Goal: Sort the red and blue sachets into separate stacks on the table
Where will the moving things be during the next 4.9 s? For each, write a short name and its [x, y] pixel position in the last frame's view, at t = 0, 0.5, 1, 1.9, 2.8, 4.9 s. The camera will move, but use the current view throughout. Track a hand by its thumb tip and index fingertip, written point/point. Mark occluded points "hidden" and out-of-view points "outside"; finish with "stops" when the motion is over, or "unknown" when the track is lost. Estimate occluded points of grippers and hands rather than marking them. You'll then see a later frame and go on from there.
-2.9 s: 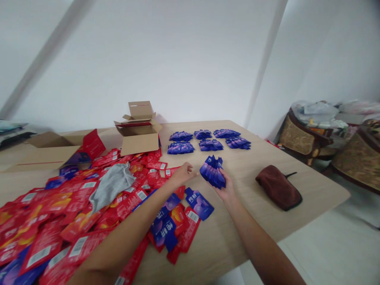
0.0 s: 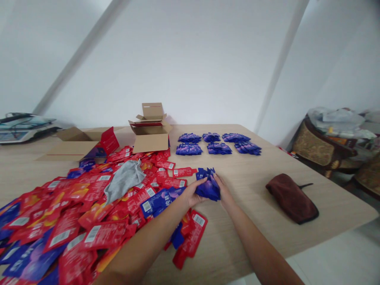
bunch of blue sachets: [208, 185] [203, 184] [199, 181] [203, 179] [201, 177] [175, 175]
left hand: [207, 179]/[209, 181] [202, 184]/[201, 180] [200, 183]/[195, 179] [203, 182]/[198, 175] [202, 182]/[199, 174] [172, 175]/[174, 173]
right hand: [214, 175]/[212, 173] [211, 178]/[214, 174] [223, 180]/[227, 171] [216, 178]/[223, 169] [207, 179]/[206, 175] [181, 176]/[179, 177]

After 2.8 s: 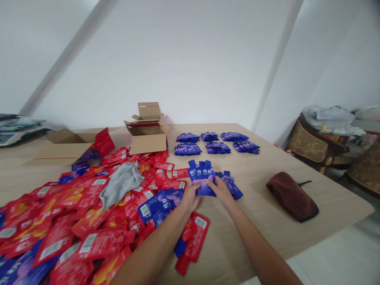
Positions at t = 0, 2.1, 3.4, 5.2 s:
bunch of blue sachets: [202, 178] [174, 177] [145, 183] [141, 183]
left hand: [203, 183]/[200, 175] [172, 177]/[173, 175] [148, 186]/[149, 181] [147, 185]/[146, 178]
right hand: [207, 180]/[207, 176] [181, 178]/[179, 179] [175, 196]/[179, 201] [172, 194]/[168, 196]

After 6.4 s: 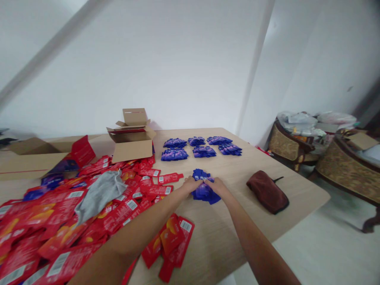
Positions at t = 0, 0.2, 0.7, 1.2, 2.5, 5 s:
bunch of blue sachets: [204, 188] [202, 191] [202, 179] [205, 185] [211, 185] [242, 162]
right hand: [204, 180]/[207, 181] [202, 181]/[201, 181] [206, 184]/[212, 169] [206, 193]/[211, 176] [211, 192]/[213, 183] [243, 158]/[242, 155]

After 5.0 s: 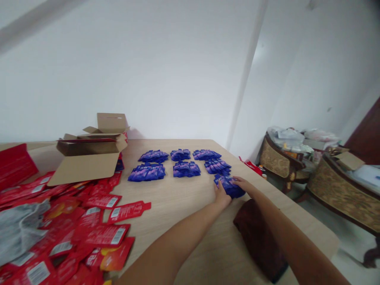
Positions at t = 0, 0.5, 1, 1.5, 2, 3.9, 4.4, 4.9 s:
grey cloth bag: [21, 230] [21, 230] [21, 230] [21, 230] [21, 230] [21, 230] [21, 230] [33, 237]
left hand: [235, 197]/[220, 179] [234, 200]/[222, 179] [230, 198]/[220, 181] [230, 201]/[223, 183] [228, 201]/[224, 184] [227, 203]/[221, 184] [194, 232]/[196, 207] outside/[8, 222]
right hand: [232, 181]/[231, 176] [236, 177]/[234, 175] [230, 180]/[230, 177] [230, 184]/[229, 176] [236, 191]/[236, 181] [249, 201]/[246, 190] unknown

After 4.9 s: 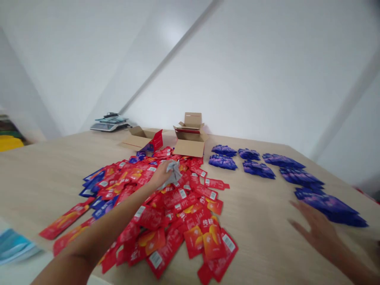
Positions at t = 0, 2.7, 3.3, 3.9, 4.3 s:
grey cloth bag: [172, 173] [182, 175] [179, 170] stops
handful of blue sachets: hidden [133, 162] [177, 182] [201, 186] [201, 189]
left hand: [170, 170]/[173, 162] [139, 168]/[138, 167] [172, 174]/[175, 175] [161, 159]/[159, 158] unknown
right hand: [277, 224]/[274, 203] [187, 187]/[185, 183] [175, 183]/[174, 183] [203, 186]/[200, 183] [202, 187]/[199, 184]

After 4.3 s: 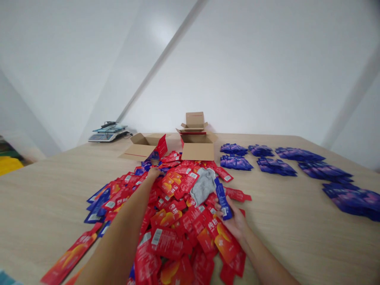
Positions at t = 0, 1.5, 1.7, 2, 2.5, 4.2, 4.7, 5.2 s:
handful of blue sachets: [223, 200] hidden [215, 201] [215, 198] [218, 195] [225, 199] [223, 198] [227, 202]
blue sachet: hidden [151, 162] [154, 158] [195, 181] hidden hidden hidden hidden

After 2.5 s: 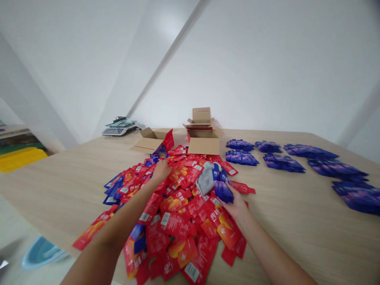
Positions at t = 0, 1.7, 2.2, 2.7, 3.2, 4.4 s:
handful of blue sachets: [222, 185] [228, 189] [227, 188] [231, 192] [226, 193] [228, 195]
right hand: [225, 183]/[224, 180] [229, 187]/[228, 185] [230, 187]/[227, 186] [232, 192]/[233, 189] [227, 190]/[227, 188] [230, 190]/[229, 188]

